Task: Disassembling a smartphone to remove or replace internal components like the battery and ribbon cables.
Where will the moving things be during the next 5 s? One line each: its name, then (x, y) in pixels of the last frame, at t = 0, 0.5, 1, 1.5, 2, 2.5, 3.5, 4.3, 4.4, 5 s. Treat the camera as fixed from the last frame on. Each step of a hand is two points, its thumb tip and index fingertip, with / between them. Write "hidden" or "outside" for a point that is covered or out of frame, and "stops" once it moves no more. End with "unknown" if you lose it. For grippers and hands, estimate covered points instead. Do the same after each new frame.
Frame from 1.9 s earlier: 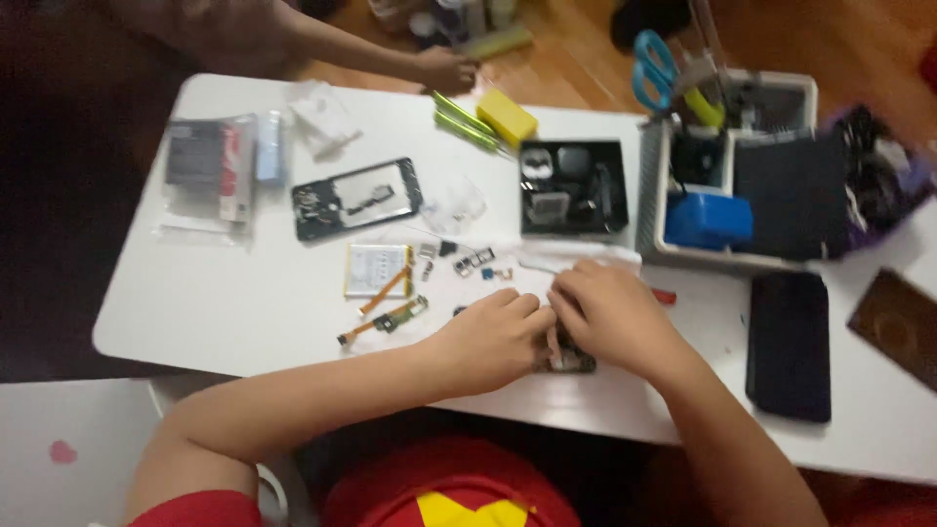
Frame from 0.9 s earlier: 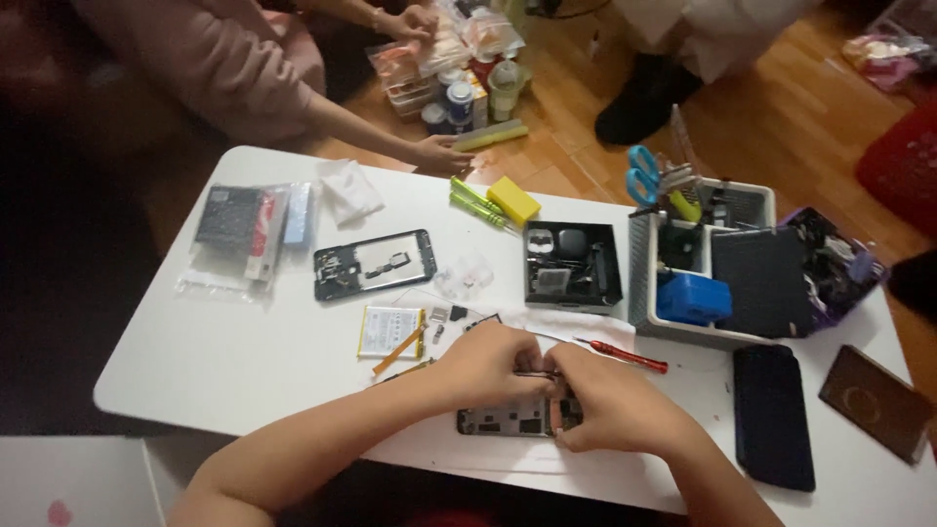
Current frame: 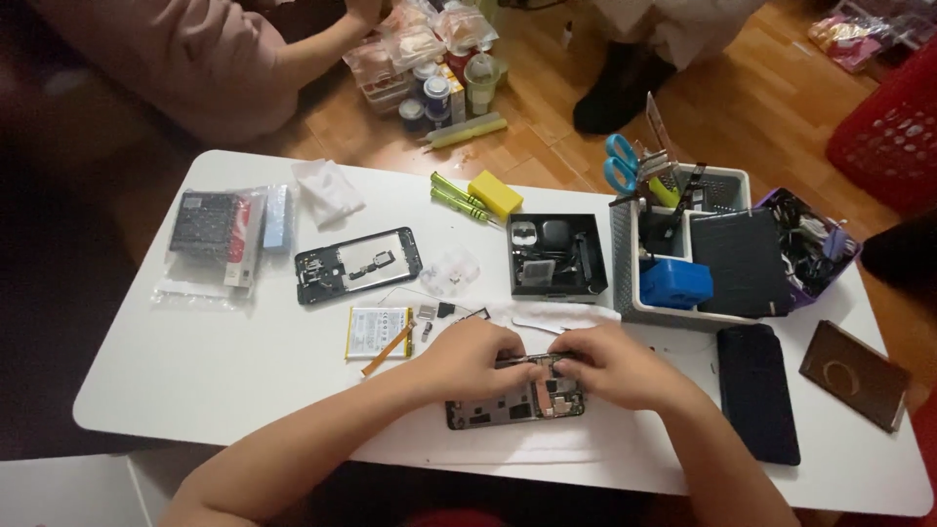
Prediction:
opened smartphone chassis with mainboard: (515, 392) (524, 375) (528, 375) (525, 356) (521, 342) (524, 335) (524, 341) (518, 342) (520, 343) (523, 378)
left hand: (539, 369)/(518, 366) (536, 350)/(519, 356) (538, 347)/(526, 365) (528, 322)/(522, 339) (522, 311)/(514, 333) (515, 304)/(515, 315) (515, 306)/(514, 325) (516, 308)/(512, 326) (517, 311)/(513, 327) (530, 344)/(531, 355)
right hand: (557, 368)/(545, 361) (561, 334)/(545, 330) (565, 320)/(550, 318) (577, 327)/(551, 308) (573, 319)/(555, 300) (561, 325)/(543, 311) (555, 323)/(542, 314) (549, 327)/(536, 319) (549, 327)/(537, 320) (581, 352)/(556, 301)

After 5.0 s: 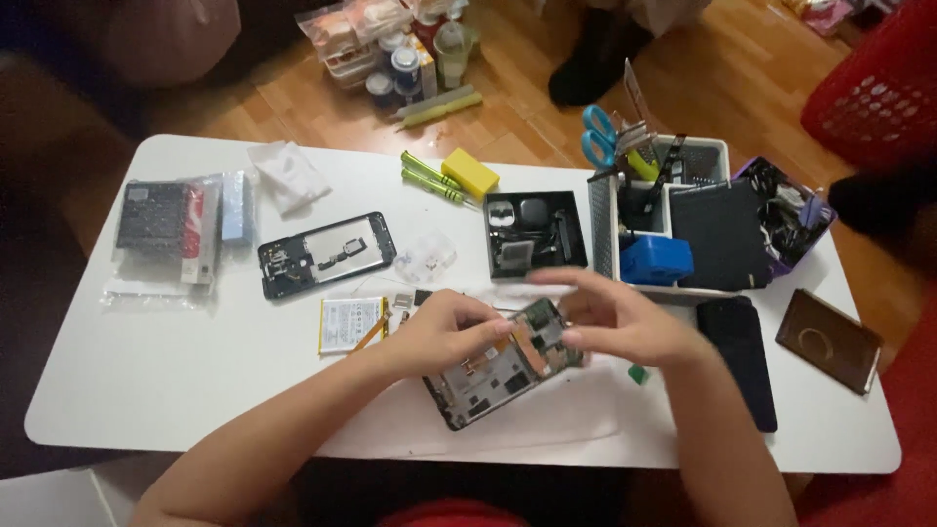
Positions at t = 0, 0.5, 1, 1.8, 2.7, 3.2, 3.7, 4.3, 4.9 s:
silver metal tweezers: hidden (549, 319) (549, 319) (562, 325) (528, 378) (654, 363) (624, 359) (610, 296) (562, 313)
red precision screwdriver: (619, 322) (619, 322) (577, 315) (606, 306) (611, 321) stops
orange ribbon cable: (370, 334) (370, 334) (370, 334) (370, 334) (370, 334) (370, 334) (367, 329) (377, 338) (474, 364)
left hand: (510, 329)/(512, 340) (519, 433)/(520, 345) (507, 359)/(526, 317) (490, 340)/(506, 313) (503, 354)/(506, 350) (305, 319)/(296, 305) (365, 343)/(353, 345) (363, 348)/(359, 340) (462, 371)/(469, 360)
right hand: (563, 335)/(536, 283) (616, 304)/(597, 291) (575, 331)/(569, 317) (607, 324)/(598, 311) (539, 388)/(542, 395) (625, 378)/(628, 374) (590, 358)/(601, 358) (591, 274)/(579, 302) (559, 323)/(558, 307)

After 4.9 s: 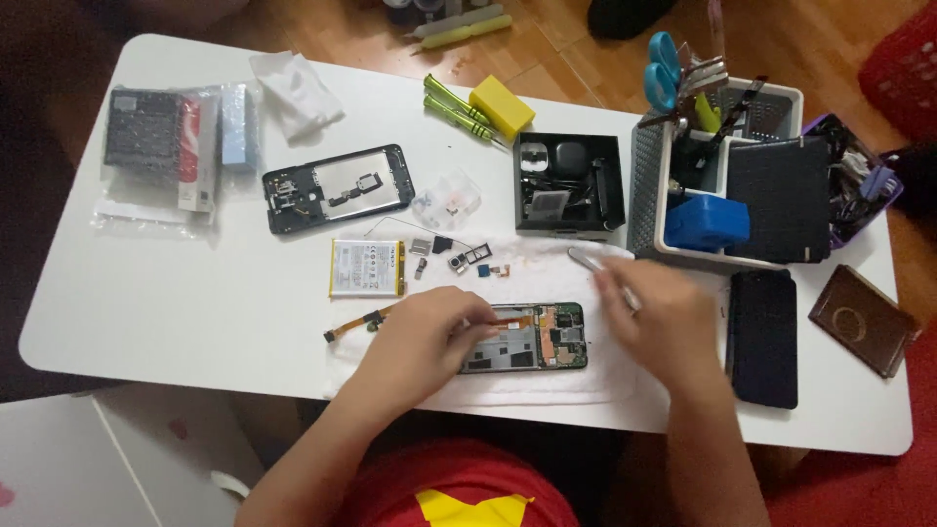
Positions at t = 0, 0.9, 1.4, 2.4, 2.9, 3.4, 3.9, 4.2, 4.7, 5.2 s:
silver metal tweezers: (615, 283) (582, 255) stops
orange ribbon cable: (498, 324) (503, 320) (498, 326) (497, 338) (525, 294) (551, 259) (556, 256) (558, 257) (553, 268) (550, 268)
small green circuit board: (394, 317) (394, 317) (394, 317) (394, 317) (394, 317) (396, 312) (400, 316) (406, 317) (433, 328) (452, 336)
left hand: (485, 330)/(493, 319) (465, 337)/(474, 318) (454, 334)/(466, 329) (446, 306)/(449, 299) (375, 291)/(391, 277) (373, 337)/(375, 318) (387, 339)/(384, 316) (385, 333)/(390, 315) (424, 341)/(449, 299) (433, 372)/(453, 306)
right hand: (593, 287)/(593, 269) (540, 323)/(531, 314) (537, 327)/(530, 319) (533, 335)/(524, 327) (557, 301)/(557, 294) (576, 275)/(580, 267) (585, 273)/(587, 264) (584, 274)/(586, 263) (579, 280)/(574, 267) (576, 280)/(574, 267)

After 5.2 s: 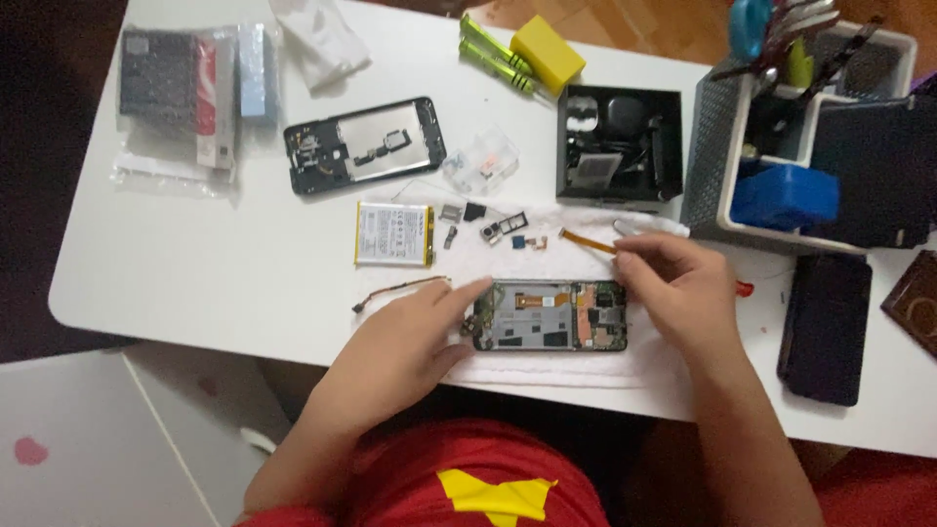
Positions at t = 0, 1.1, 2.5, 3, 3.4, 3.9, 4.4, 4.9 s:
orange ribbon cable: (591, 242) (592, 244) (589, 244) (589, 243) (591, 243) (599, 246) (533, 309) (526, 321)
left hand: (460, 349)/(484, 280) (480, 366)/(484, 284) (487, 349)/(497, 304) (485, 326)/(501, 300) (480, 316)/(499, 291) (463, 294)/(487, 253) (462, 281)/(484, 260) (471, 287)/(484, 272)
right hand: (620, 257)/(619, 242) (621, 254)/(619, 241) (619, 251)/(615, 241) (619, 251)/(617, 242) (622, 250)/(618, 240) (633, 255)/(630, 241) (572, 307)/(560, 295) (560, 314)/(546, 304)

